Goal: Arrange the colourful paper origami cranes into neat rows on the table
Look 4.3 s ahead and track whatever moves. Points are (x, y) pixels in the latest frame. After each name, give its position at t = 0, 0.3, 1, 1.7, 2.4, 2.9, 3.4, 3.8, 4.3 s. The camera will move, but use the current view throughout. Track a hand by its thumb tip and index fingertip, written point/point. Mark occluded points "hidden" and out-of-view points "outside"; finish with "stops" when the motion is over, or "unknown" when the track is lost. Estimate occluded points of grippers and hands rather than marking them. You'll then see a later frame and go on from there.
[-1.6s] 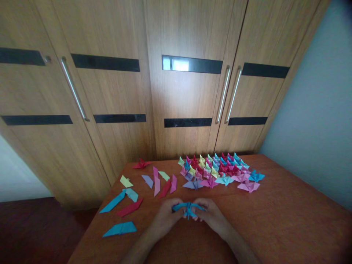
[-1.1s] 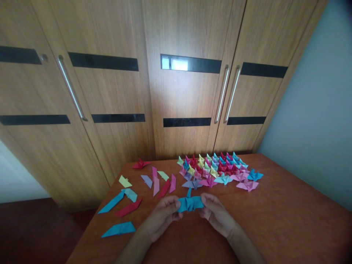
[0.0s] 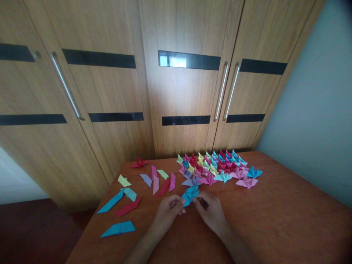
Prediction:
blue origami crane: (190, 195) (217, 181) (225, 187) stops
red origami crane: (139, 163) (139, 163) (139, 163) (139, 163) (141, 163) (143, 158) (185, 198) (186, 200) (187, 206)
left hand: (186, 200)/(185, 208) (186, 199)/(187, 209) (187, 201)/(188, 211) (186, 201)/(187, 210) (139, 163)/(137, 164) (140, 158)/(139, 161) (182, 205)/(185, 207) (182, 205)/(183, 193) (182, 204)/(182, 209)
right hand: (195, 199)/(193, 202) (222, 188)/(222, 188) (229, 191)/(230, 193) (228, 190)/(230, 193) (186, 203)/(188, 210) (186, 201)/(188, 209) (191, 199)/(187, 200) (189, 200)/(190, 204) (195, 203)/(194, 207)

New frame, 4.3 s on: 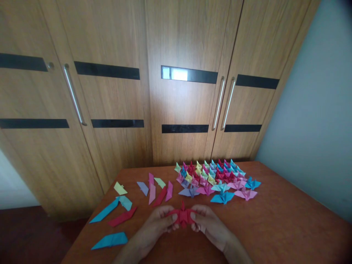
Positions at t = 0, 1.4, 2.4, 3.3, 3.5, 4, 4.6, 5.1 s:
red origami crane: (183, 216) (191, 208) (205, 199) (199, 201) stops
flat blue folded paper: (111, 240) (111, 240) (111, 240) (111, 240) (111, 240) (111, 240) (111, 240) (122, 245)
left hand: (179, 214)/(179, 220) (185, 216)/(186, 212) (200, 201)/(201, 200) (169, 214)/(173, 211) (159, 226)/(164, 225) (140, 215)/(143, 205) (126, 229)/(126, 217) (121, 242)/(120, 233)
right hand: (192, 214)/(191, 219) (203, 204)/(205, 214) (210, 222)/(214, 232) (209, 222)/(212, 232) (196, 226)/(198, 233) (176, 222)/(178, 227) stops

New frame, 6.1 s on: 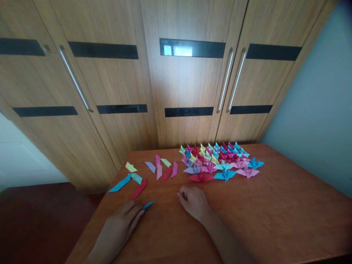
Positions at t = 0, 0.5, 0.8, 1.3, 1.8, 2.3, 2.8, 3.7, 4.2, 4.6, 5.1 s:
flat blue folded paper: (146, 206) (152, 201) (183, 194) (184, 192) (206, 192) (207, 188) (207, 187) (207, 189) (207, 189) (204, 187) (203, 187)
flat red folded paper: (139, 190) (139, 190) (139, 190) (139, 190) (139, 190) (139, 190) (139, 190) (140, 187) (141, 187) (143, 187) (150, 188)
left hand: (142, 212)/(143, 211) (150, 200)/(150, 206) (180, 191)/(180, 200) (184, 193)/(184, 198) (197, 207)/(203, 196) (220, 216)/(215, 195) (220, 215)/(217, 197) (140, 189)/(139, 188) (140, 191)/(139, 191) (142, 191)/(140, 190) (153, 189)/(153, 187)
right hand: (180, 194)/(183, 198) (179, 192)/(182, 200) (183, 190)/(184, 196) (190, 188)/(190, 197) (211, 189)/(213, 196) (226, 190)/(224, 192) (224, 191)/(223, 194) (216, 196)/(213, 198) (213, 195)/(209, 189) (208, 196)/(205, 189) (209, 194)/(206, 187)

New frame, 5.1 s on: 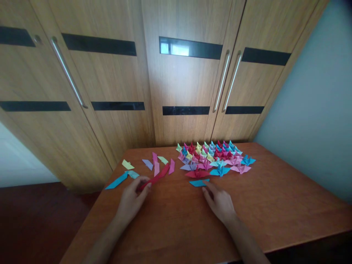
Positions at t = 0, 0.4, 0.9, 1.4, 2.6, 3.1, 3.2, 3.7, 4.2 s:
flat red folded paper: (149, 183) (188, 186) (195, 188) (222, 186) (220, 180) stops
left hand: (151, 184)/(151, 183) (190, 187)/(189, 185) (186, 190)/(185, 191) (178, 189)/(180, 191) (178, 191)/(180, 195) (178, 191)/(180, 195) (178, 192)/(180, 194) (169, 186)/(172, 186) (118, 180)/(114, 176)
right hand: (205, 189)/(202, 182) (190, 186)/(188, 185) (201, 185)/(198, 190) (227, 183)/(231, 180) (224, 179)/(228, 175) (224, 179)/(228, 178) (225, 178)/(228, 178) (191, 186)/(193, 196) (188, 193)/(192, 201)

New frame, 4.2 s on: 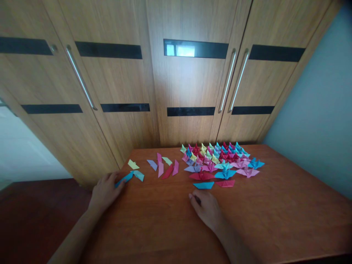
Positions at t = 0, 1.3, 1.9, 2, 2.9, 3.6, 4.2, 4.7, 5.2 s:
flat blue folded paper: (125, 180) (186, 187) (193, 191) (193, 191) (247, 183) stops
left hand: (124, 179)/(121, 175) (187, 189)/(186, 192) (193, 191)/(194, 197) (193, 192)/(194, 196) (193, 195)/(193, 200) (193, 195)/(194, 200) (193, 195)/(193, 199) (182, 187)/(184, 190) (131, 182)/(140, 171)
right hand: (192, 195)/(195, 204) (193, 193)/(191, 191) (197, 188)/(194, 194) (197, 187)/(196, 193) (251, 182)/(256, 184) (249, 180)/(255, 180) (251, 180)/(256, 179) (198, 185)/(197, 188) (184, 200)/(183, 204)

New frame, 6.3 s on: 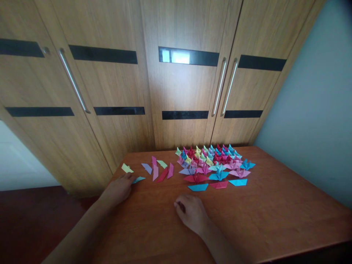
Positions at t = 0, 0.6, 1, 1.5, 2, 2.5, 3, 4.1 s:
pale turquoise folded paper: (138, 180) (164, 180) (188, 187) (194, 188) (262, 182) (255, 180) stops
left hand: (129, 185)/(138, 180) (164, 185)/(165, 183) (188, 190)/(186, 196) (186, 193)/(186, 197) (184, 192)/(184, 196) (184, 191)/(183, 195) stops
right hand: (179, 204)/(178, 208) (181, 196)/(180, 200) (188, 188)/(187, 192) (197, 185)/(197, 189) (264, 180)/(269, 180) (258, 178)/(261, 177) (260, 177)/(262, 177) (240, 179)/(238, 176)

